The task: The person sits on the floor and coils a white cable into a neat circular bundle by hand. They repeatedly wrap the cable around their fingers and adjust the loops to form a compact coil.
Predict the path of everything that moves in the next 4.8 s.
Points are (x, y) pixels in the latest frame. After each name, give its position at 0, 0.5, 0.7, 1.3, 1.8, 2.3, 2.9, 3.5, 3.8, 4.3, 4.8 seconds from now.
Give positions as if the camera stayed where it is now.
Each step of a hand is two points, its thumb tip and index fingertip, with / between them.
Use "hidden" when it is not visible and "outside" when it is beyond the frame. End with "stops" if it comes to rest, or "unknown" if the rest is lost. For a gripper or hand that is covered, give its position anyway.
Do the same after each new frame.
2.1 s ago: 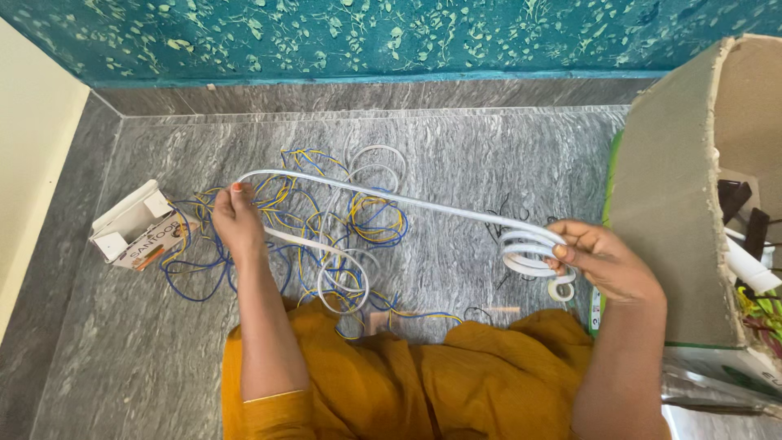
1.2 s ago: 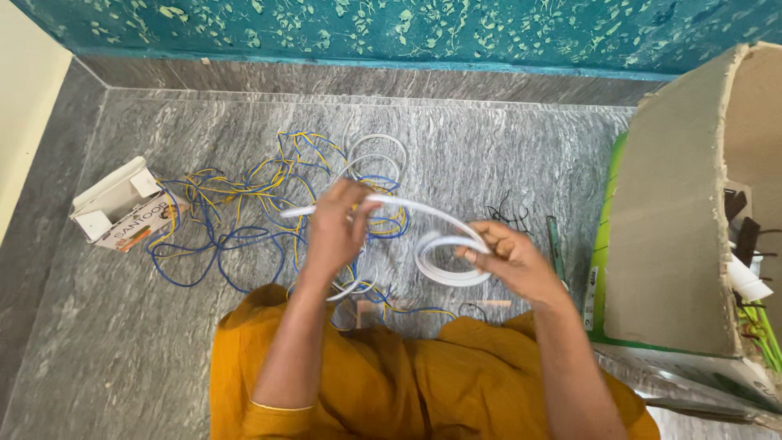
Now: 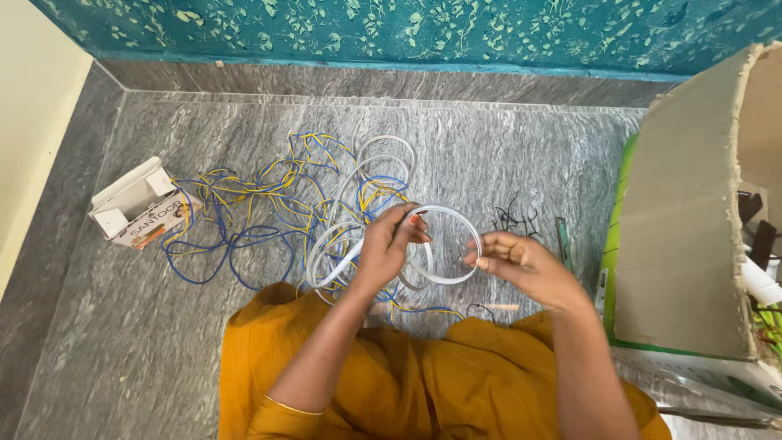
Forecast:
white cable: (437, 213) (449, 205) (452, 199) (438, 201) (453, 259) (462, 245) (468, 236) (451, 266) (453, 243) (438, 219) (440, 217)
left hand: (414, 216)/(423, 209) (406, 218)/(421, 199) (413, 217)/(423, 204) (415, 216)/(432, 218) (445, 264)/(449, 266) (437, 248)/(438, 253) (432, 279)/(427, 280) (442, 264)/(449, 266) (440, 242)/(453, 245) (425, 226)/(438, 235) (412, 216)/(429, 231)
right hand: (481, 263)/(468, 247) (491, 250)/(485, 244) (493, 234)/(488, 227) (437, 262)/(439, 240) (456, 268)/(455, 256) (487, 264)/(482, 264) (520, 227)/(507, 231) (457, 275)/(457, 266) (465, 251)/(468, 251) (454, 282)/(454, 221) (460, 258)/(458, 247)

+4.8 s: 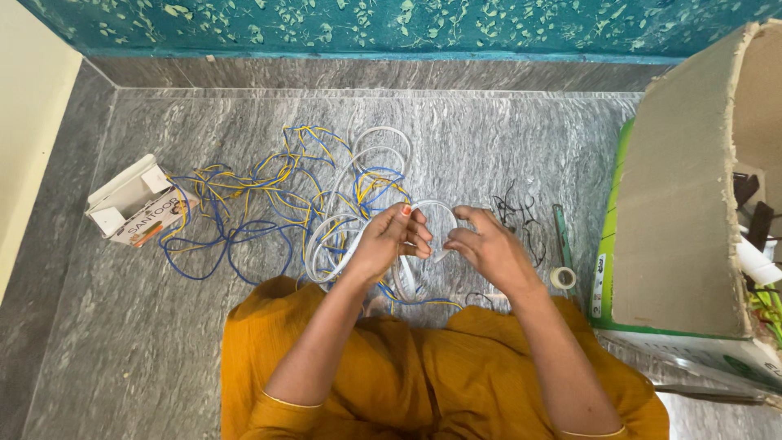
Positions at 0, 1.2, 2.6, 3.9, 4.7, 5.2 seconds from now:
white cable: (433, 208) (453, 203) (442, 203) (449, 233) (439, 208) (440, 219)
left hand: (404, 208)/(422, 222) (435, 228)/(452, 232) (434, 226)/(448, 226) (435, 233)/(438, 223) (413, 219)/(434, 219) (422, 221)/(424, 229)
right hand: (453, 249)/(451, 237) (457, 230)/(467, 226) (459, 244)/(449, 230) (463, 249)/(454, 244) (445, 237)/(438, 231) (450, 249)/(445, 227)

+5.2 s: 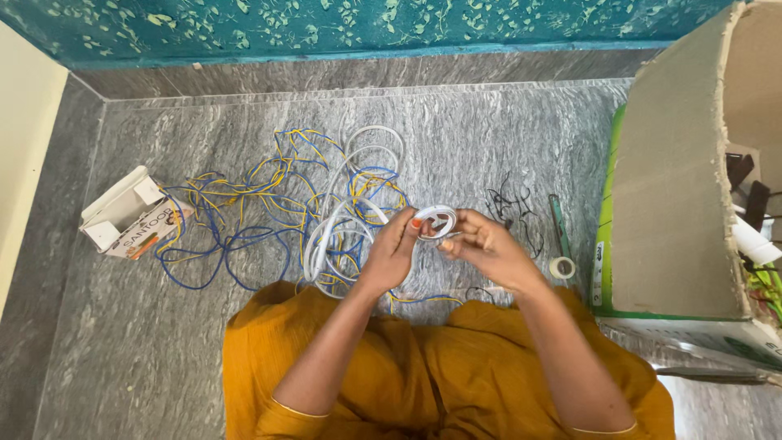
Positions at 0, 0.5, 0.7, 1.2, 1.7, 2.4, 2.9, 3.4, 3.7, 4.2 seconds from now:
white cable: (435, 218) (440, 239) (442, 252) (435, 247) (431, 241) (430, 217) (442, 223) (440, 257) (440, 228) (418, 227)
left hand: (417, 221)/(420, 229) (431, 236)/(424, 243) (438, 246)/(430, 252) (428, 237)/(425, 238) (411, 224)/(417, 214) (425, 245)/(427, 220) (427, 236)/(426, 225) (434, 258)/(429, 249) (417, 224)/(433, 212) (384, 226)/(406, 213)
right hand: (447, 247)/(440, 225) (455, 257)/(454, 218) (458, 255)/(445, 242) (451, 255)/(440, 240) (446, 250)/(438, 233) (445, 236)/(441, 223) (442, 244)/(452, 204) (458, 265)/(452, 262) (459, 239)/(448, 235) (432, 243)/(421, 234)

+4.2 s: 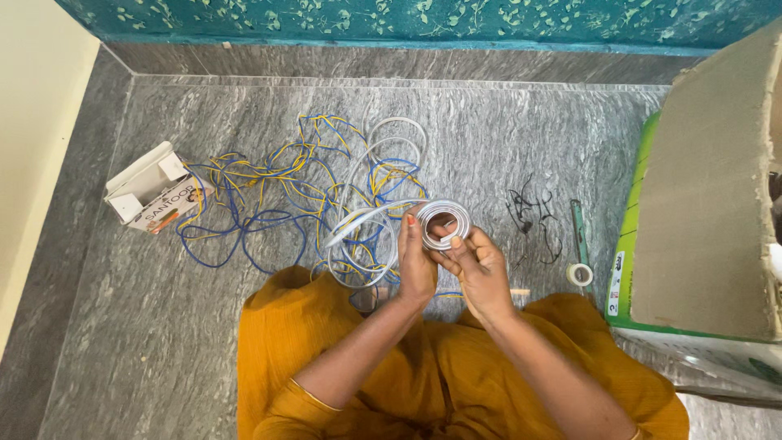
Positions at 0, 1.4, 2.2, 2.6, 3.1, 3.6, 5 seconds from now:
white cable: (444, 222) (449, 269) (535, 190) (520, 195) (487, 211) (481, 210) (482, 263)
left hand: (410, 219)/(432, 207) (443, 233)/(444, 241) (467, 244)/(452, 213) (475, 248)/(476, 212) (476, 245)/(491, 230) (458, 229)/(468, 227) (470, 253)/(472, 239)
right hand: (456, 240)/(446, 230) (457, 261)/(450, 279) (587, 212)/(555, 210) (565, 220)/(534, 216) (492, 244)/(483, 228) (491, 244)/(488, 224) (482, 265)/(476, 249)

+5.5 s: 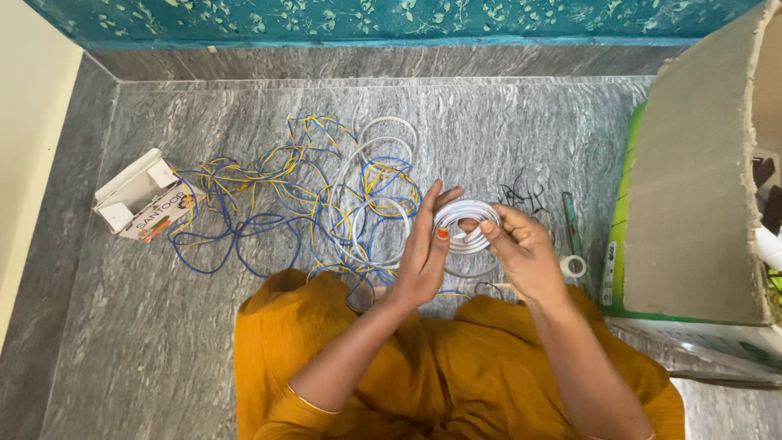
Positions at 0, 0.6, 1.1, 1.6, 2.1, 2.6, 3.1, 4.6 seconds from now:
white cable: (467, 225) (462, 213) (461, 239) (458, 259) (467, 215) (469, 208) (454, 212) (460, 243)
left hand: (443, 232)/(437, 188) (441, 236)/(434, 212) (448, 239)/(441, 230) (447, 255)/(443, 244) (437, 211)/(448, 185) (434, 207)/(451, 201) (444, 211)/(439, 205) (444, 222)/(447, 218)
right hand: (483, 224)/(471, 214) (482, 226)/(469, 215) (480, 220)/(462, 218) (466, 267)/(462, 255) (482, 223)/(474, 213) (485, 217)/(476, 207) (463, 229)/(457, 211) (479, 245)/(463, 244)

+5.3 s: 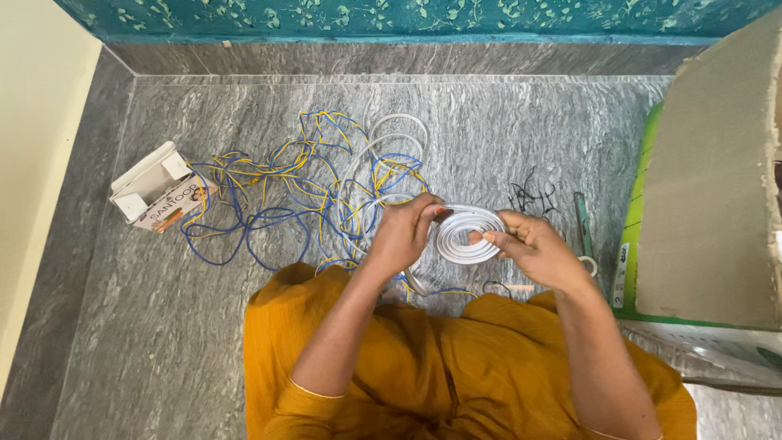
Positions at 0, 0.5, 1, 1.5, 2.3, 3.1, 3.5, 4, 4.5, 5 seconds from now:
white cable: (469, 235) (480, 214) (476, 199) (481, 203) (479, 223) (478, 236) (485, 220) (488, 216) (478, 216) (445, 200)
left hand: (438, 207)/(442, 207) (443, 212)/(457, 199) (433, 202)/(434, 190) (450, 220)/(439, 191) (454, 228)/(460, 208) (465, 224)/(471, 213) (468, 220)/(462, 203) (469, 225)/(473, 216) (464, 243)/(457, 217) (445, 211)/(437, 197)
right hand: (489, 237)/(479, 234) (501, 219)/(488, 215) (492, 213)/(482, 201) (491, 224)/(489, 208) (482, 232)/(482, 207) (494, 212)/(487, 211) (519, 201)/(507, 201) (527, 199)/(515, 197) (519, 204)/(502, 201) (481, 216)/(468, 203)

